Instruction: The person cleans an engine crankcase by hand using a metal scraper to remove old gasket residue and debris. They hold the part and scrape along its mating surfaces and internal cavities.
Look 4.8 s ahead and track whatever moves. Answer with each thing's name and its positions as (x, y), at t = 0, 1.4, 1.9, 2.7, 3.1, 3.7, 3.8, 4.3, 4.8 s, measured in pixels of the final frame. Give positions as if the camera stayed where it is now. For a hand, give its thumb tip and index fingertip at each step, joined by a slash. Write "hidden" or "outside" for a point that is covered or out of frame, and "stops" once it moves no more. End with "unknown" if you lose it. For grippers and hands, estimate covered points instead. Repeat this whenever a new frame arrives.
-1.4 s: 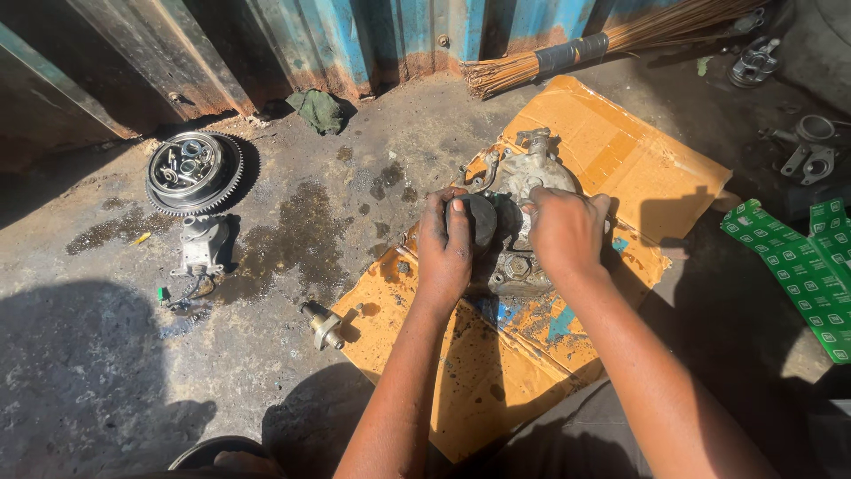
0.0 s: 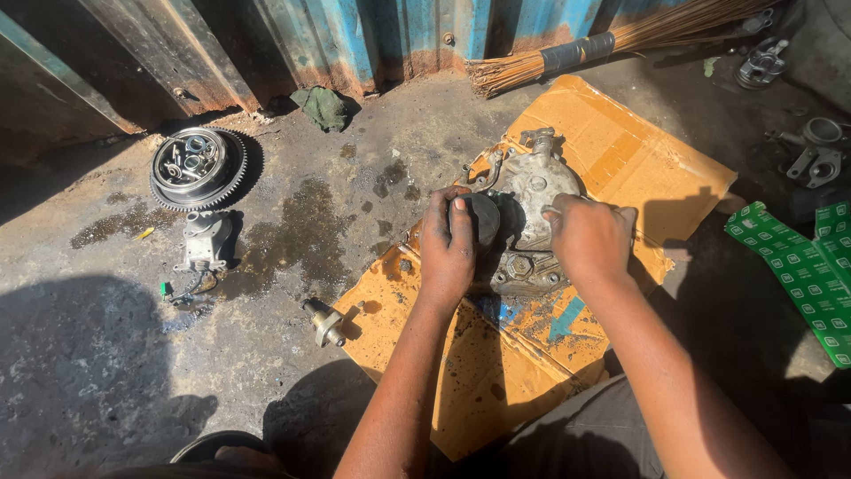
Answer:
small flat metal scraper: hidden (558, 163) (563, 159) (571, 161) (600, 166) (587, 172) (578, 175) (577, 172) (573, 166)
right hand: (558, 207)/(563, 203) (559, 155)/(563, 153) (567, 157)/(566, 153) (577, 161)/(586, 165) (594, 161)/(595, 170) (594, 160)/(599, 168) (581, 163)/(587, 170) (581, 168)/(586, 168) (578, 164)/(578, 158)

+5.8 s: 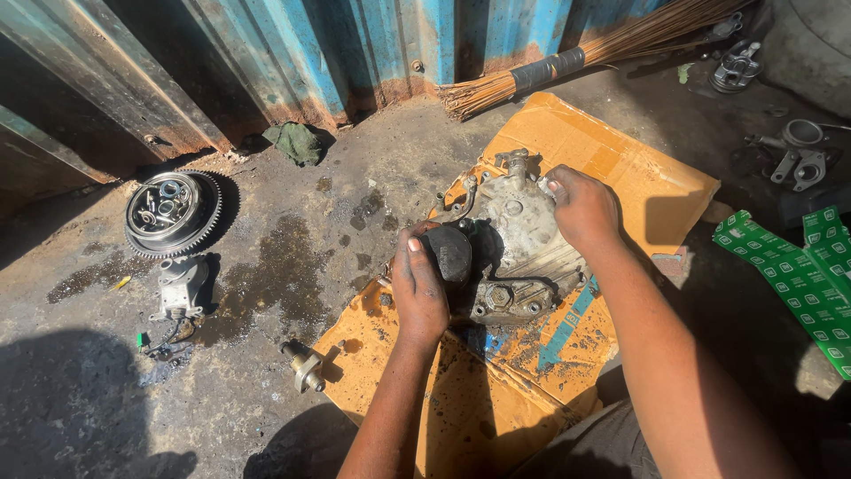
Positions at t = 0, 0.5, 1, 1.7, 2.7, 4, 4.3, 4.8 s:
grey metal engine crankcase: (505, 243) (500, 244) (502, 241) (502, 241) (497, 241) (487, 250) (493, 271) (457, 271)
small flat metal scraper: (545, 186) (532, 190) (533, 183) (536, 187) (517, 194) hidden hidden (494, 182)
left hand: (411, 239)/(434, 230) (411, 239)/(434, 230) (411, 239)/(432, 229) (413, 238)/(431, 227) (413, 238)/(431, 226) (426, 245)/(409, 216) (471, 284)/(444, 233) (424, 289)/(411, 248)
right hand: (553, 186)/(548, 180) (554, 194)/(540, 180) (539, 188)/(533, 182) (545, 191)/(541, 189) (534, 190)/(533, 194) (529, 212)/(525, 212) (518, 273)/(522, 275) (505, 174)/(515, 187)

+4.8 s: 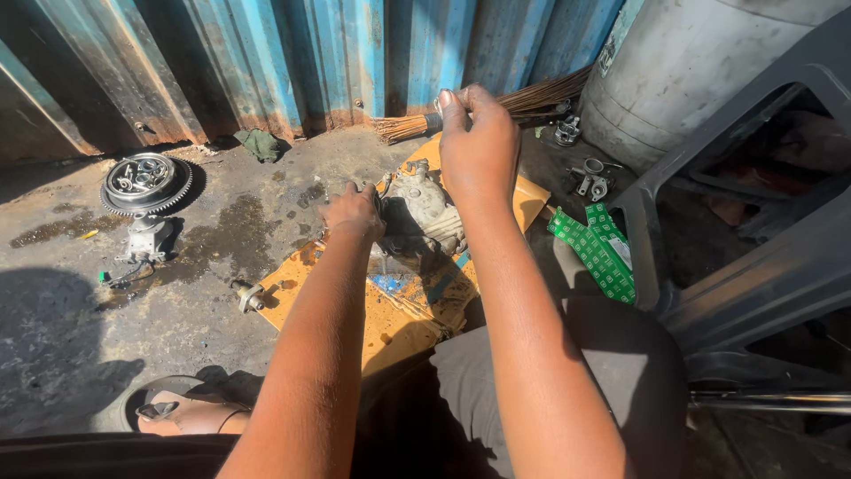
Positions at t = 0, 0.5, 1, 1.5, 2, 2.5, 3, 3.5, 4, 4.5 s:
grey metal engine crankcase: (415, 213) (428, 221) (464, 219) (499, 199) (496, 203) (486, 206) stops
small flat metal scraper: (440, 106) (547, 280) (558, 279) (515, 278) (446, 292) (439, 291) (432, 294) (473, 255) (505, 269) (537, 235)
left hand: (386, 228)/(374, 193) (386, 245)/(381, 205) (435, 226)/(423, 198) (482, 236)/(462, 177) (454, 249)/(475, 181) (457, 256)/(471, 190) (459, 253)/(472, 183) (464, 252)/(468, 180) (462, 252)/(468, 181) (468, 247)/(467, 181)
right hand: (448, 98)/(457, 113) (534, 253)/(533, 243) (565, 287)/(551, 268) (520, 284)/(521, 284) (468, 305)/(460, 293) (458, 304)/(457, 297) (449, 301)/(443, 292) (483, 275)/(479, 266) (517, 273)/(520, 280) (541, 240)/(546, 241)

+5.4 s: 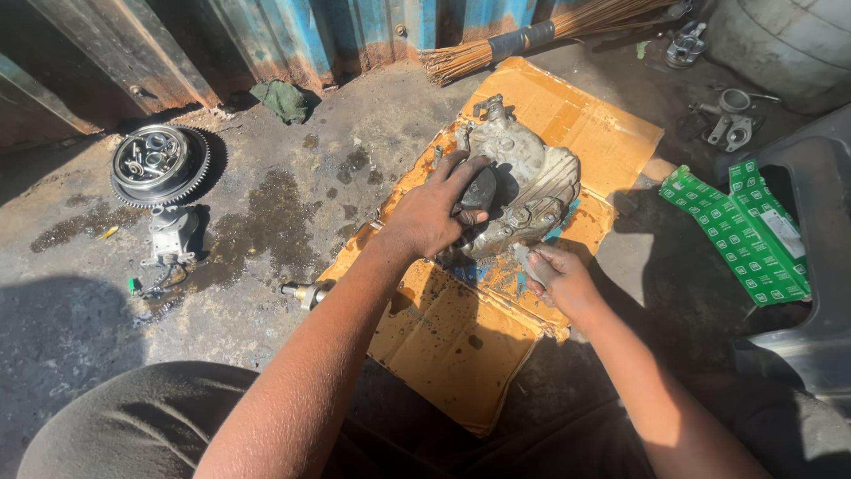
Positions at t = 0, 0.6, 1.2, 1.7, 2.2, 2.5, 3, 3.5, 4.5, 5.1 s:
small flat metal scraper: (529, 262) (575, 209) (539, 232) (533, 246) (537, 246) (538, 242) (545, 236) (544, 235) hidden (620, 235)
left hand: (487, 218)/(484, 154) (485, 221)/(483, 161) (481, 230)/(479, 167) stops
right hand: (518, 251)/(506, 249) (572, 214)/(578, 221) (545, 238)/(548, 231) (540, 255)/(546, 244) (540, 251)/(540, 247) (537, 251)/(537, 248) (541, 251)/(543, 247) (545, 244)/(550, 237) (607, 241)/(629, 242) (627, 233)/(624, 236)

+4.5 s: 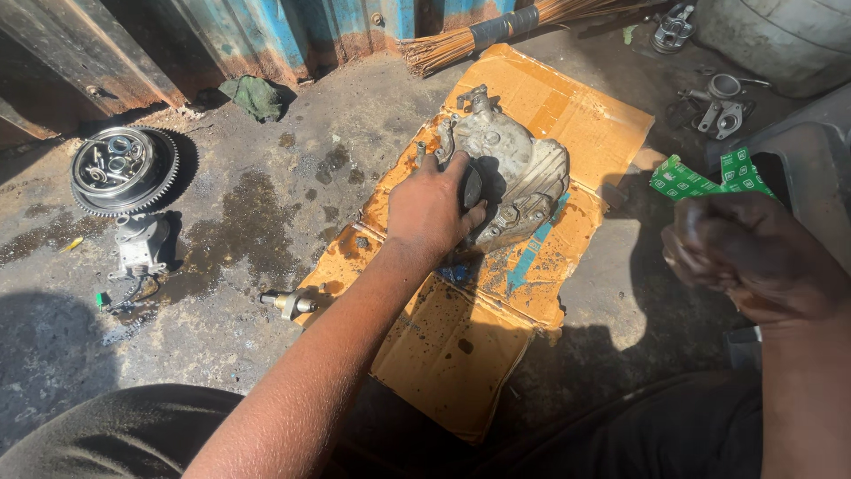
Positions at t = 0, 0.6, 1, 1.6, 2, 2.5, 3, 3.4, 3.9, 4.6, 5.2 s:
grey metal engine crankcase: (496, 178) (496, 174) (499, 171) (492, 203) (445, 166) (361, 140) (388, 130) (390, 130) (392, 133) (439, 159) (451, 193)
small flat metal scraper: hidden (615, 224) (553, 226) (603, 212) (514, 257) (508, 196) (626, 209) (619, 236) (618, 239) (617, 242) (616, 188)
left hand: (479, 216)/(461, 160) (481, 212)/(461, 160) (482, 208)/(462, 154) (490, 169)/(449, 147) (385, 98)/(362, 113) (296, 152)/(298, 178) (319, 123)/(299, 157) (317, 121)/(302, 156) (326, 122)/(314, 153) (366, 133)/(338, 136) (381, 147)/(361, 148)
right hand: (601, 231)/(624, 232) (621, 221)/(619, 224) (565, 241)/(561, 227) (606, 223)/(600, 224) (516, 236)/(509, 231) (508, 200)/(503, 191) (623, 211)/(620, 201) (623, 243)/(635, 234) (605, 244)/(631, 223) (631, 256)/(644, 244) (624, 199)/(631, 201)

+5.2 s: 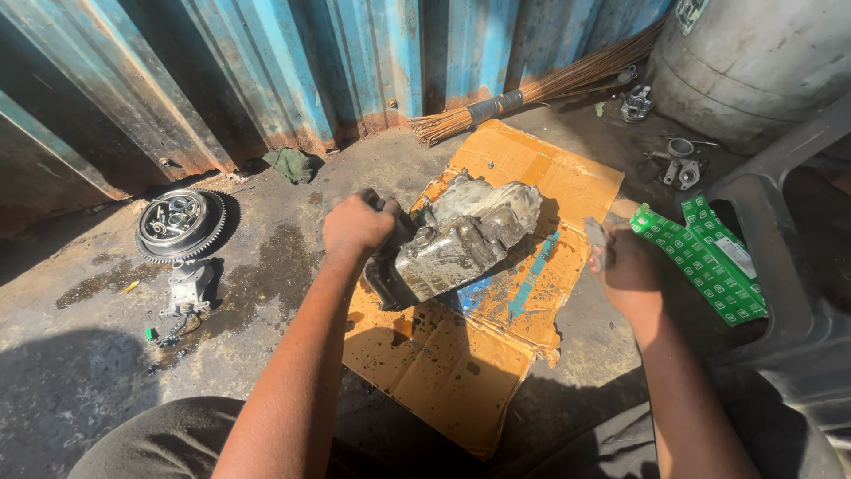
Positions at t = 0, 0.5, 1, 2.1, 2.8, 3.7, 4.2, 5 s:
small flat metal scraper: (596, 236) (514, 232) (508, 246) (499, 244) (493, 259) (573, 262) (549, 241) (527, 237)
right hand: (602, 244)/(609, 246) (529, 239)/(520, 220) (529, 252)/(516, 244) (532, 257)/(511, 249) (498, 257)/(502, 263) (567, 265)/(587, 260) (568, 253)/(575, 248) (539, 257)/(541, 249)

